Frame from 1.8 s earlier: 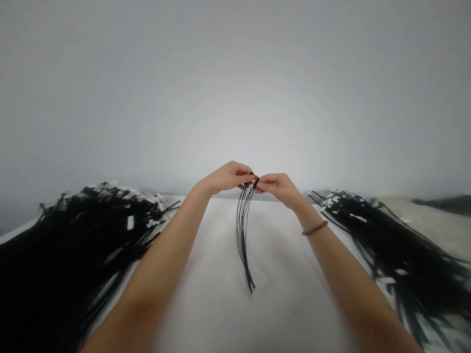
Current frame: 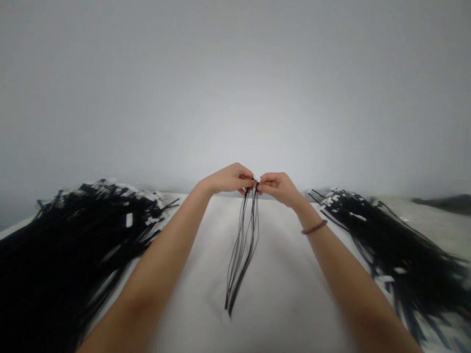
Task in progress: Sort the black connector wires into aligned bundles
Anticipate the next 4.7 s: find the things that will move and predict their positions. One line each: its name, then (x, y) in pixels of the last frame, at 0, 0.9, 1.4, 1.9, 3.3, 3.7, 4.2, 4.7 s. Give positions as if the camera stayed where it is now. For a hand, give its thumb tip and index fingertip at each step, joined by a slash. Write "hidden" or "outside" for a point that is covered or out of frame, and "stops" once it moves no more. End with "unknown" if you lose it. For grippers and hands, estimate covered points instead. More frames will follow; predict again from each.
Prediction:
black wire harness with white connectors: (245, 247) (243, 246) (249, 242) (258, 244) (261, 242) (267, 239) (258, 236) (258, 248)
left hand: (256, 185)/(253, 191) (257, 184)/(254, 190) (257, 182)/(256, 188) (256, 176)/(261, 182) (261, 174)/(260, 178) (265, 184)/(269, 175) (266, 182)/(262, 178) (267, 198)/(269, 195)
right hand: (259, 189)/(258, 188) (256, 191)/(258, 183) (259, 184)/(254, 172) (262, 179)/(256, 167) (266, 177)/(259, 165) (266, 177)/(259, 164) (257, 191)/(257, 160) (250, 206)/(251, 165)

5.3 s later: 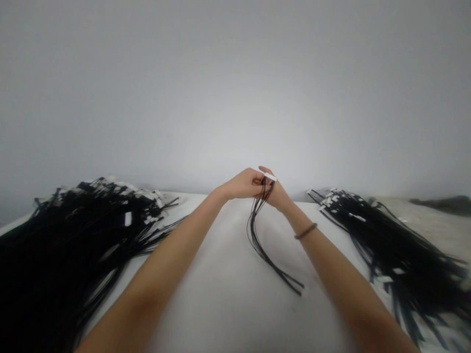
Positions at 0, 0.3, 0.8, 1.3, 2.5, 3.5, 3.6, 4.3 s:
black wire harness with white connectors: (258, 243) (265, 211) (233, 172) (227, 165) (198, 189) (206, 206) (203, 208) (207, 225)
left hand: (271, 190)/(267, 192) (273, 175)/(270, 177) (234, 137)/(231, 131) (211, 127)/(199, 109) (175, 130)/(150, 124) (190, 146)/(178, 144) (191, 145)/(179, 142) (212, 163)/(203, 160)
right hand: (254, 185)/(259, 166) (246, 197)/(245, 191) (239, 210)/(243, 216) (239, 209)/(241, 223) (222, 255)/(207, 255) (214, 276)/(190, 278) (211, 284)/(188, 287) (188, 285)/(204, 332)

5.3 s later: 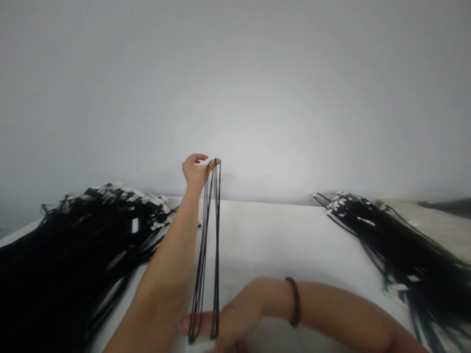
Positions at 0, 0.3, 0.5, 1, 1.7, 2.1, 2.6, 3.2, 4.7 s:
black wire harness with white connectors: (210, 241) (209, 241) (209, 239) (208, 238) (208, 244) (206, 241) (206, 240) (207, 245) (212, 260)
left hand: (214, 160)/(207, 159) (211, 154)/(203, 154) (210, 154)/(203, 155) (210, 150)/(204, 153) (220, 161)/(213, 151) (217, 155)/(212, 146) (218, 153)/(212, 146) (217, 165)/(220, 155) (228, 193)/(231, 188)

